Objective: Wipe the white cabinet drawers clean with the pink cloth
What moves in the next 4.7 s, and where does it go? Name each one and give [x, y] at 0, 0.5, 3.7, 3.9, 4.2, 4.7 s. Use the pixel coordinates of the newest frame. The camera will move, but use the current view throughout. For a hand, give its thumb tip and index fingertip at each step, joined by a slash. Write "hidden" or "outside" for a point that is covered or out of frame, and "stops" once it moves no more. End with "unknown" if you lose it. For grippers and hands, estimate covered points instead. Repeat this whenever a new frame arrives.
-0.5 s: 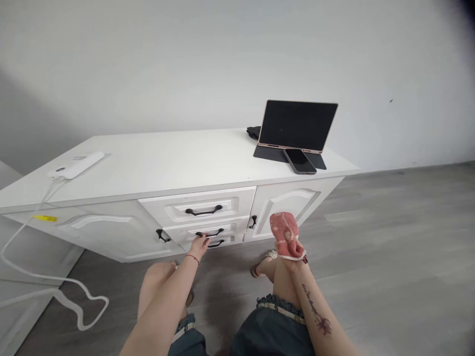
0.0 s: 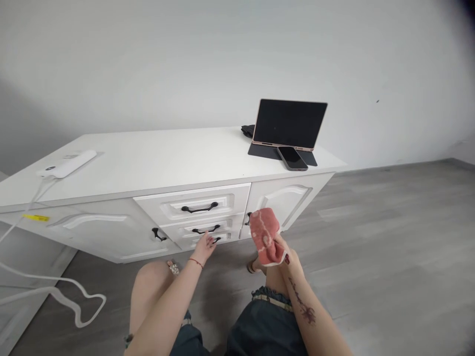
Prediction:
pink cloth: [260, 258] [231, 303] hidden hidden [187, 244] [167, 246]
white drawer with black handle: [198, 205] [198, 205] [202, 269] [201, 270] stops
left hand: [208, 232]/[211, 234] [216, 289]/[215, 281] [193, 278]/[192, 282] stops

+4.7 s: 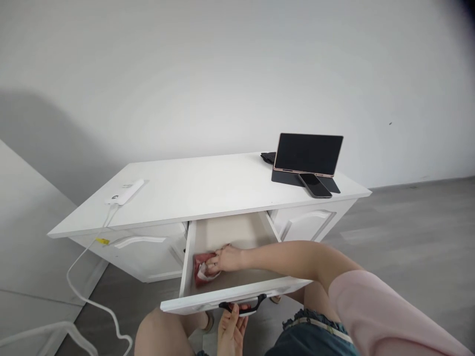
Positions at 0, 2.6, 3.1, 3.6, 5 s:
pink cloth: [205, 268] hidden hidden [250, 262] [200, 308]

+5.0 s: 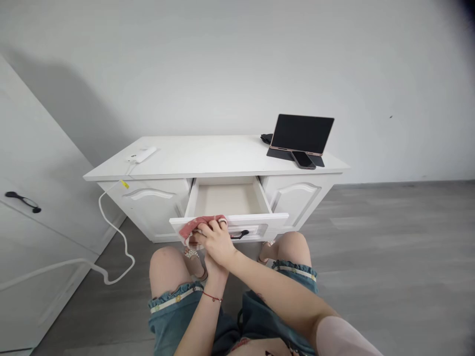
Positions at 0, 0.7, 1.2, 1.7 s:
pink cloth: [197, 227] [264, 234] [239, 246] [196, 240]
right hand: [200, 240]/[195, 235] [268, 245]/[266, 232] [232, 242]/[242, 239] [202, 232]/[202, 232]

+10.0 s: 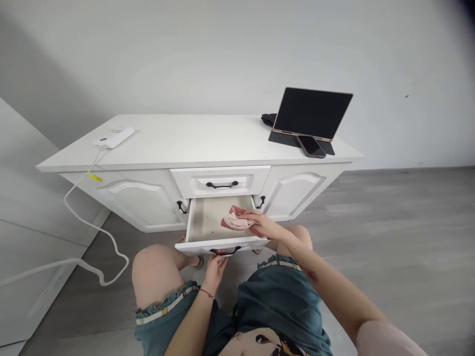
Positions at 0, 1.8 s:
pink cloth: [237, 219] [208, 236]
white drawer with black handle: [222, 246] [225, 235]
left hand: [224, 257]/[219, 253] [212, 253]/[213, 247]
right hand: [255, 226]/[237, 220] [211, 248]/[205, 242]

